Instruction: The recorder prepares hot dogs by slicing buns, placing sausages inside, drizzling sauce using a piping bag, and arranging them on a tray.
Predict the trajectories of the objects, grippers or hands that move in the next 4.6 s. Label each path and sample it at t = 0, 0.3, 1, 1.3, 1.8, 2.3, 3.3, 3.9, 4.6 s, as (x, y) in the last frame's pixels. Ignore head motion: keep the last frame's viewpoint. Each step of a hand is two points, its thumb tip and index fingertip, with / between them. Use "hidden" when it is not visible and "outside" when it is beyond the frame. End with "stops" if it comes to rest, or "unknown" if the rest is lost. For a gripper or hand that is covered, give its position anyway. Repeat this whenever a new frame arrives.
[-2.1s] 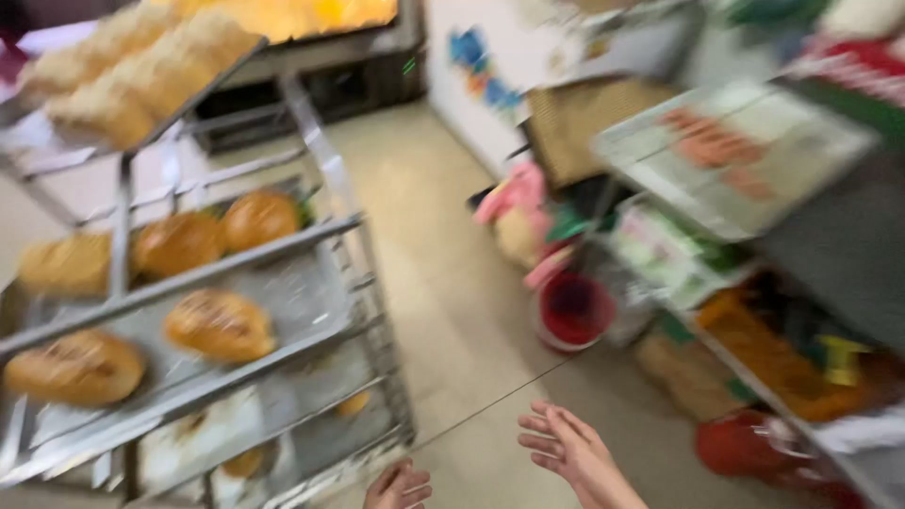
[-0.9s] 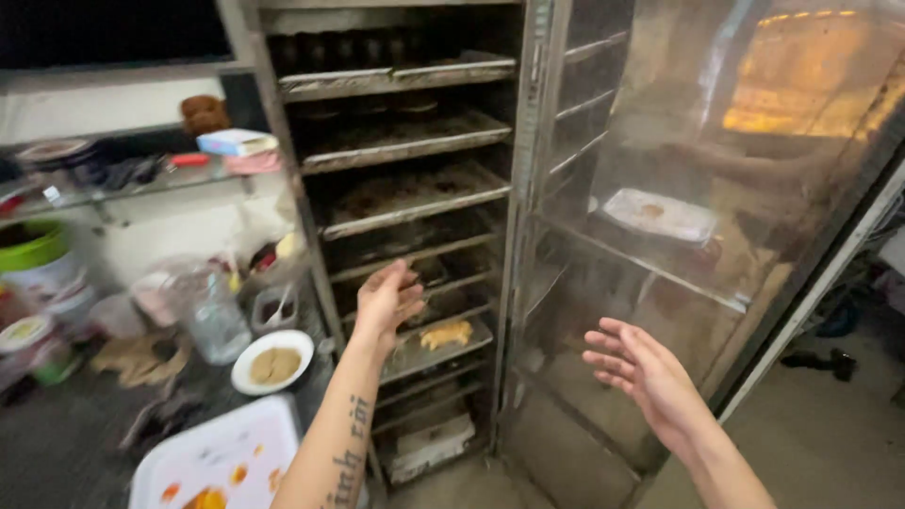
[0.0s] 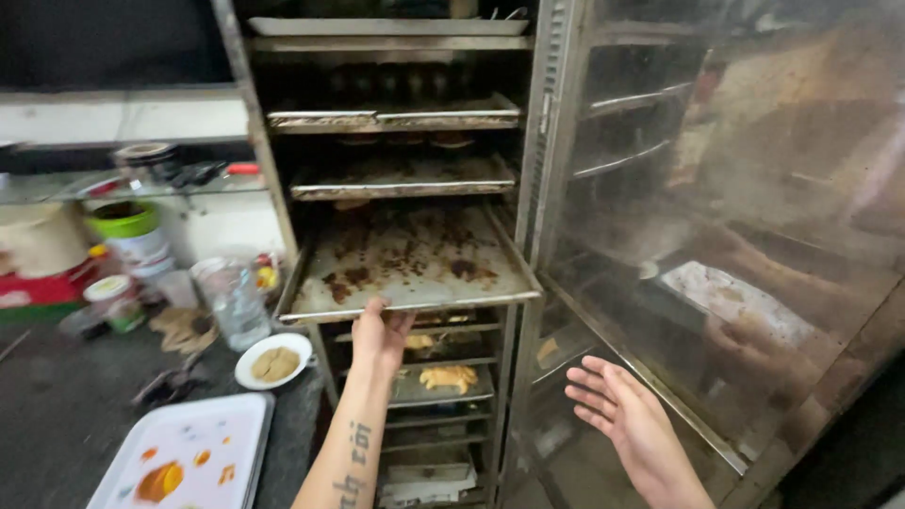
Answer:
heavily stained baking tray: (407, 259) (437, 325) outside outside outside outside outside stops
golden bread bun: (351, 204) (351, 204) (351, 204) (351, 204) (351, 204) (351, 204) (351, 204) outside outside
left hand: (383, 303)/(384, 299) (382, 411)/(386, 406) outside outside outside outside outside outside outside
right hand: (613, 371)/(584, 364) (621, 376)/(588, 376) outside outside outside outside outside outside outside

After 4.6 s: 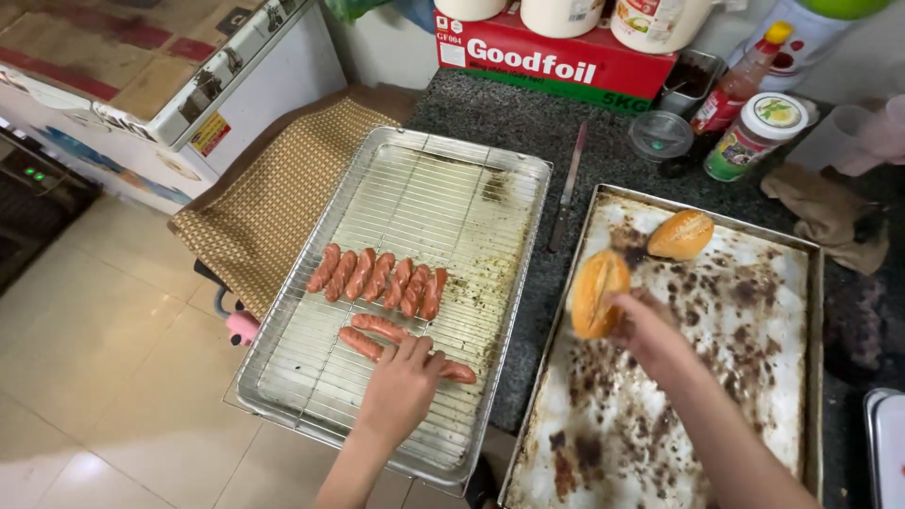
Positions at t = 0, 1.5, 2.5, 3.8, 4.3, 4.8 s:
golden bread bun: (600, 294) (613, 377) (583, 372) (584, 358) stops
golden bread bun: (680, 235) (680, 235) (680, 235) (633, 229) (478, 344) (475, 367)
scored sausage: (447, 369) (606, 373) (581, 366) (584, 356) stops
scored sausage: (362, 344) (362, 344) (362, 344) (362, 344) (354, 362) (357, 370)
left hand: (434, 372)/(434, 359) (607, 405)/(591, 381) (574, 377)/(555, 361) (336, 375)/(334, 352) (324, 368)/(335, 353) (336, 388)/(337, 383)
right hand: (608, 300)/(611, 300) (618, 404)/(612, 363) (601, 365)/(602, 356) (652, 233)/(644, 223) (486, 341)/(494, 330) (481, 371)/(493, 346)

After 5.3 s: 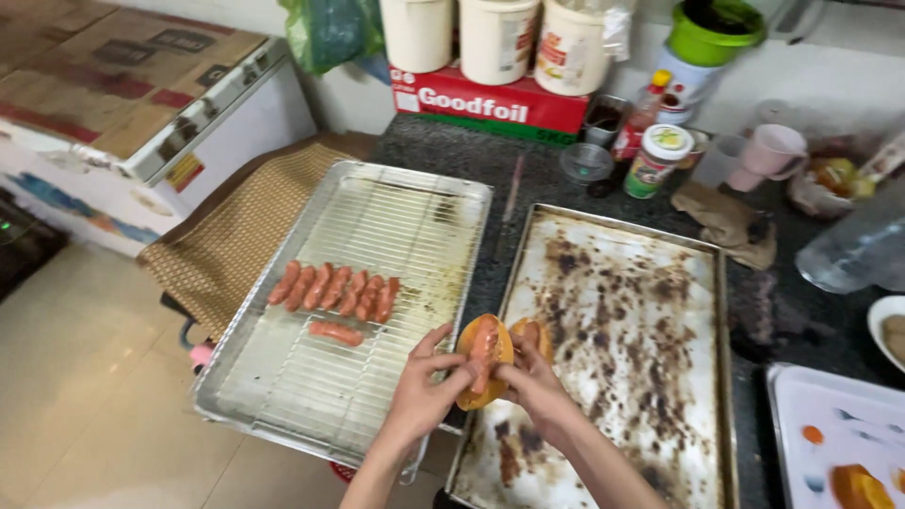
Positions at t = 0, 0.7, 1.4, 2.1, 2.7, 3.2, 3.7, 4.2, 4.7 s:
golden bread bun: (533, 339) (533, 339) (533, 339) (529, 353) (537, 357) (728, 397) (869, 439) hidden hidden
golden bread bun: (482, 361) (550, 363) (594, 392) (585, 364) (641, 372) outside outside hidden hidden
scored sausage: (482, 353) (552, 357) (589, 388) (579, 359) (644, 375) outside outside hidden hidden
left hand: (477, 371)/(475, 369) (558, 384)/(539, 359) (580, 416)/(572, 395) (527, 380)/(512, 341) (552, 383)/(526, 319) (743, 434)/(749, 347) (898, 481)/outside (703, 478)/(674, 422) outside
right hand: (499, 371)/(500, 338) (562, 379)/(557, 350) (604, 396)/(617, 375) (590, 370)/(612, 328) (619, 396)/(680, 348) outside outside (641, 385)/(601, 411) outside

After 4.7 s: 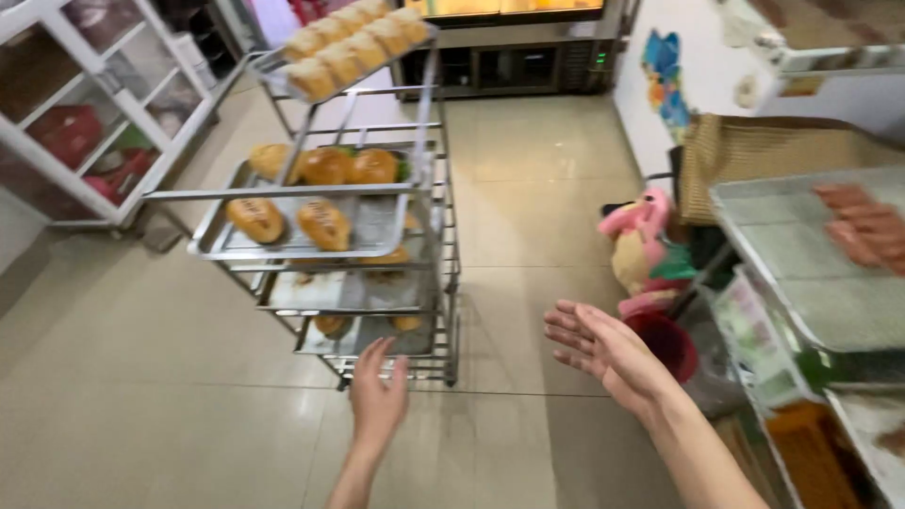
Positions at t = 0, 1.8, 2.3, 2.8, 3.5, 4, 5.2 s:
metal baking tray: (339, 287) hidden hidden outside outside outside outside
golden bread bun: hidden (270, 402) (270, 402) (270, 402) (270, 402) (270, 402) outside
golden bread bun: hidden (393, 419) (393, 419) (393, 419) (393, 419) (393, 419) outside
right hand: (584, 309)/(558, 307) (432, 495)/(429, 490) outside outside outside outside outside

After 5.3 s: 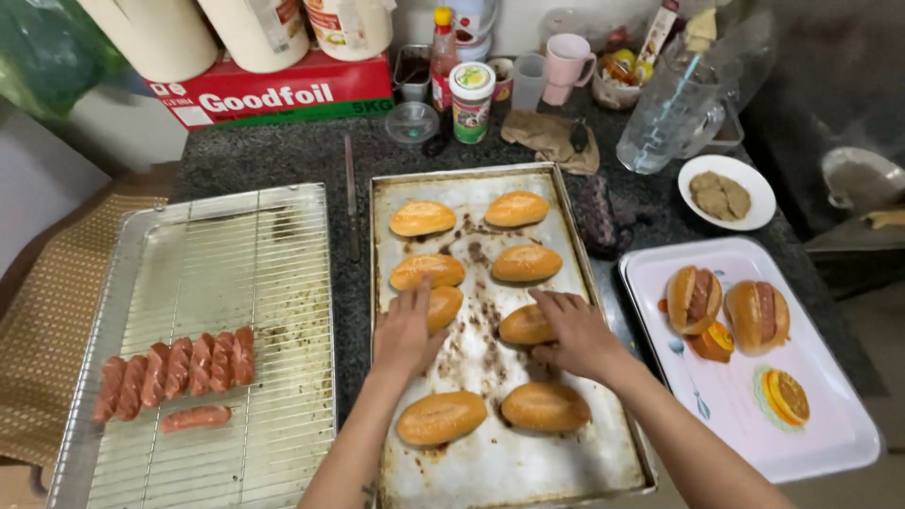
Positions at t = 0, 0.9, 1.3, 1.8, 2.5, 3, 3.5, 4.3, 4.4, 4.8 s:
long serrated knife: (351, 194) (355, 184) (352, 185) (309, 195) (360, 268) (497, 235) (492, 238) (492, 278) (489, 279) (472, 282)
golden bread bun: (431, 308) (449, 341) (443, 342) (453, 357) (468, 262) (492, 259) (486, 260) (488, 275) (485, 279) (472, 282)
golden bread bun: (533, 325) (548, 339) stops
left hand: (445, 336)/(428, 280) (368, 248)/(361, 234) (358, 242)/(349, 232) (302, 252)/(305, 247) (374, 357)/(377, 360) (497, 341)/(485, 352) (498, 342)/(485, 346) (499, 383)/(483, 383) (497, 380)/(485, 384) (481, 377)/(466, 376)
right hand: (538, 355)/(533, 295) (461, 294)/(457, 282) (434, 317)/(440, 325) (440, 345)/(448, 347) (492, 220)/(444, 235) (517, 201)/(468, 215) (508, 205)/(459, 216) (503, 223)/(465, 233) (500, 226)/(463, 237) (488, 226)/(446, 240)

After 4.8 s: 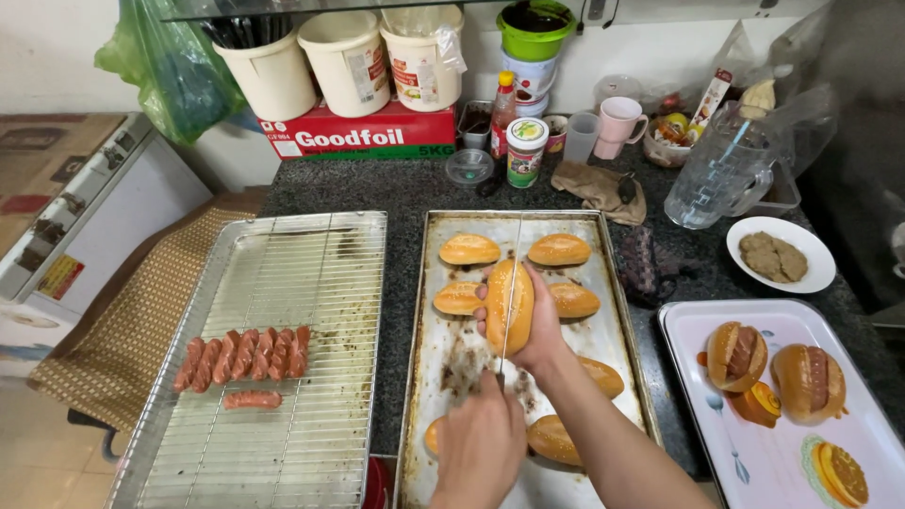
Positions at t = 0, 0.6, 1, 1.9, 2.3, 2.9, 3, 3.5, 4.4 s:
long serrated knife: (509, 304) (489, 312) (476, 315) (451, 369) (341, 381) (370, 367) (376, 367) (392, 356) (530, 291)
golden bread bun: (509, 307) (491, 305) (478, 305) (480, 282) (436, 359) stops
golden bread bun: (436, 437) (436, 437) (436, 437) (436, 437) (436, 437) (455, 444) (460, 453) (465, 438) (527, 315)
left hand: (508, 394)/(495, 393) (488, 407)/(475, 402) (473, 408)/(462, 409) outside/(403, 485) (328, 485)/(338, 464) (354, 461)/(362, 443) (363, 460)/(370, 441) (388, 454)/(391, 435) (527, 385)/(510, 378)
right hand: (529, 259)/(489, 267) (508, 261)/(472, 269) (497, 259)/(458, 264) (501, 253)/(469, 248) (445, 328)/(449, 329) (446, 422)/(455, 423) (448, 436)/(451, 429) (458, 412)/(455, 399) (551, 262)/(509, 266)

